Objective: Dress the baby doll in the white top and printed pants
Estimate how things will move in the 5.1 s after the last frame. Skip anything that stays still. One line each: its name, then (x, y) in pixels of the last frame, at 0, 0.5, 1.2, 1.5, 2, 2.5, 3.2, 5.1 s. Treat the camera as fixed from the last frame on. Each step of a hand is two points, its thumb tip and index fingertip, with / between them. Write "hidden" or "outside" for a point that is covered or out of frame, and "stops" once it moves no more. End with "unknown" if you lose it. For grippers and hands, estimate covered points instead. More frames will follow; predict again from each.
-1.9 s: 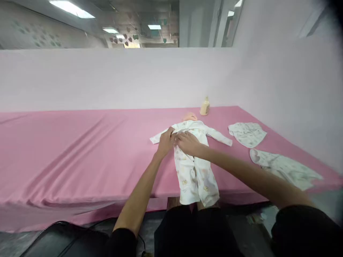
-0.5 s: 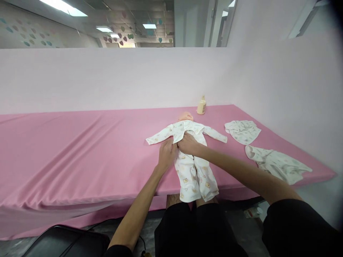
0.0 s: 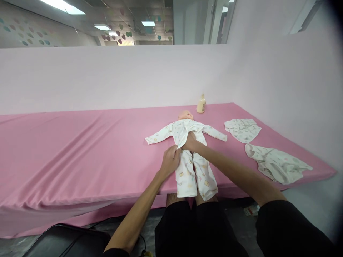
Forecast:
white printed baby top: (186, 128) (186, 129) (187, 130) (189, 130) (190, 131) (191, 133) (193, 133) (192, 137)
left hand: (179, 148)/(175, 156) (178, 148)/(174, 155) (181, 149)/(181, 148) (180, 147)/(179, 147) (177, 151)/(175, 146) (181, 156)/(177, 146) (191, 151)/(192, 151) (186, 123)/(184, 119)

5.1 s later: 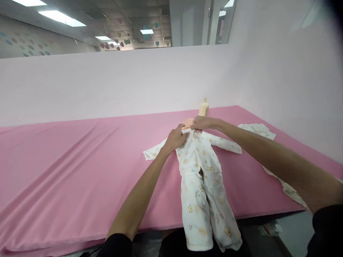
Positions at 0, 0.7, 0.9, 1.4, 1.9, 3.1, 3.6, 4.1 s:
left hand: (189, 133)/(186, 128) (189, 133)/(188, 136) (186, 132)/(187, 135) (188, 133)/(185, 135) (186, 135)/(184, 136) (192, 140)/(192, 141) (191, 140)/(189, 141) (190, 142)/(187, 140)
right hand: (191, 130)/(198, 129) (194, 131)/(197, 133) (197, 130)/(199, 130) (195, 137)/(197, 139) (195, 138)/(195, 138) (201, 138)/(204, 139) (201, 139)/(202, 141) (198, 138)/(204, 136)

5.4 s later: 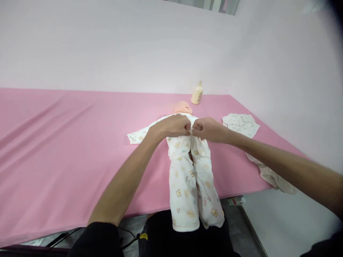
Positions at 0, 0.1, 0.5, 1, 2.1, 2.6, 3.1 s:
white printed baby top: (188, 139) (188, 139) (189, 139) (189, 139) (187, 129) (185, 130) (176, 131)
baby doll: (187, 138) (187, 138) (187, 138) (187, 138) (187, 138) (187, 138) (184, 132)
left hand: (185, 134)/(181, 133) (184, 134)/(182, 131) (185, 134)/(181, 132) (186, 135)/(182, 133) (145, 122)/(141, 121) (162, 119)/(157, 115) (161, 117)/(159, 121)
right hand: (194, 133)/(200, 136) (196, 133)/(198, 136) (195, 133)/(196, 138) (195, 132)/(194, 137) (230, 122)/(232, 124) (218, 121)/(218, 122) (168, 129)/(166, 126)

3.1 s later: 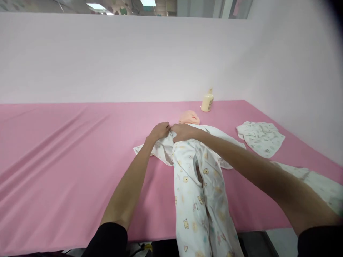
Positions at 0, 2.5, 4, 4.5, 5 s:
white printed baby top: (185, 142) (165, 151) (226, 142) (226, 142) (228, 148)
baby doll: (193, 145) (197, 148) (202, 144) (201, 144) (199, 143)
right hand: (176, 141)/(174, 137) (154, 132)/(158, 124) (251, 140)/(258, 144) (269, 137)/(270, 137) (239, 141)/(244, 140)

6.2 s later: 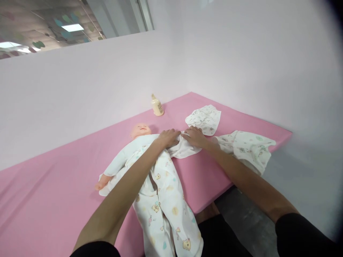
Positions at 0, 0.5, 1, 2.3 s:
left hand: (178, 141)/(179, 136) (180, 139)/(181, 135) (180, 140)/(183, 136) (185, 139)/(182, 134)
right hand: (182, 134)/(185, 135) (188, 135)/(188, 137) (189, 135)/(189, 136) (192, 136)/(193, 139)

